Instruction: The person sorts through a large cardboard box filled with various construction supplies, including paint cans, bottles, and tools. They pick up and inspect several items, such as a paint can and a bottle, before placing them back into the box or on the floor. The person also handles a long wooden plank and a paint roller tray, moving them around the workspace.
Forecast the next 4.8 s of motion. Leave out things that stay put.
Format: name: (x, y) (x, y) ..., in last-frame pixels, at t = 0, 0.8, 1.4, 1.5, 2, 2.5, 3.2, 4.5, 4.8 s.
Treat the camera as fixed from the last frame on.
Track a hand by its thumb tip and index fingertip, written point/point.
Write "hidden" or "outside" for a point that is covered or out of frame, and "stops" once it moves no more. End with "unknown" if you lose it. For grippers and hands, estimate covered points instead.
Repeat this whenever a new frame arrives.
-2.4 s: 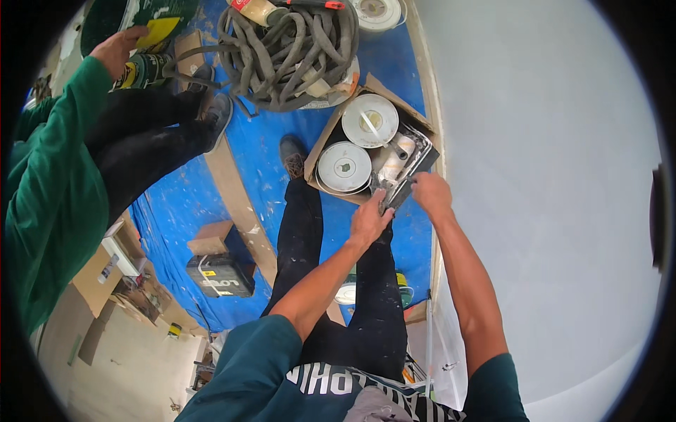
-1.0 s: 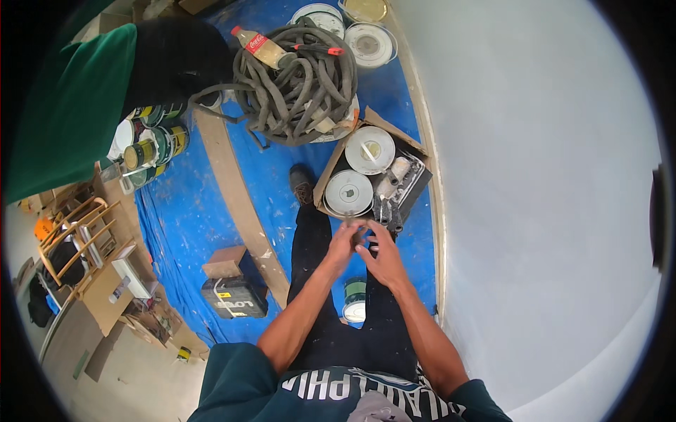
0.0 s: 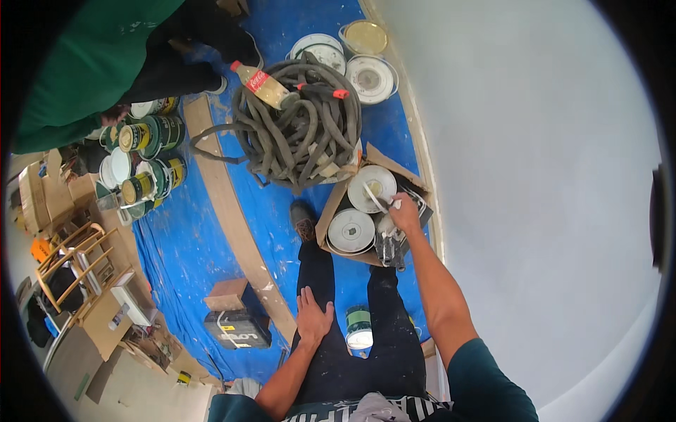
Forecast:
paint can with stained white lid and white handle: (370, 79) (370, 79) (370, 79) (364, 81) (392, 123) (393, 124) (390, 121) (401, 118) (397, 121)
left hand: (330, 305)/(305, 288) (346, 279)/(331, 276) (353, 283)/(343, 285) (353, 285)/(343, 286) (350, 285)/(342, 287) (352, 289)/(344, 291) (355, 285)/(346, 287) (343, 273)/(335, 276) (342, 276)/(334, 278)
right hand: (393, 206)/(396, 196) (398, 179)/(405, 187) (382, 86)/(398, 79) (375, 84)/(384, 82) (400, 120)/(402, 128) (396, 125)/(403, 126) (335, 66)/(337, 60) (398, 121)/(402, 122) (398, 121)/(406, 123)

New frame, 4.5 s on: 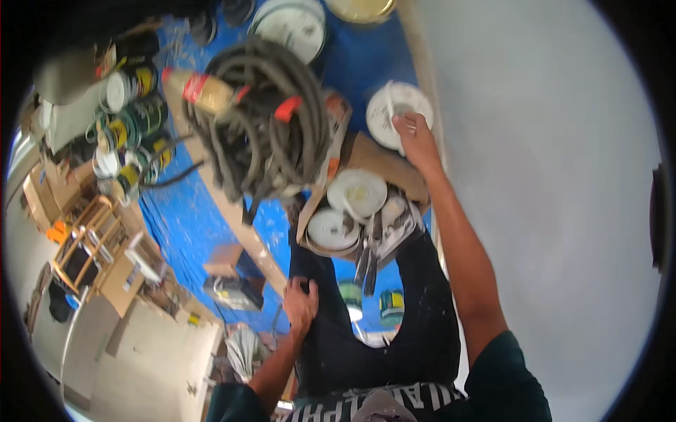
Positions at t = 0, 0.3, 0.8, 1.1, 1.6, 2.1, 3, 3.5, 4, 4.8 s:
paint can with stained white lid and white handle: (399, 115) (391, 121) (383, 141) (384, 140) (389, 134) (395, 127) (384, 129) stops
left hand: (312, 283)/(306, 283) (312, 285)/(305, 284) (313, 292)/(306, 288) (312, 294)/(306, 291) (313, 296)/(306, 292) (311, 295)/(305, 292) (332, 335)/(325, 329) (336, 376)/(337, 363) (394, 355)/(394, 349) (374, 365)/(376, 358)
right hand: (396, 117)/(406, 113) (395, 119)/(410, 117) (404, 149)/(415, 145) (409, 148)/(422, 146) (410, 137)/(420, 117) (410, 137)/(414, 137) (445, 252)/(447, 240) (458, 314)/(459, 300) (408, 361)/(412, 347) (350, 350)/(351, 342)

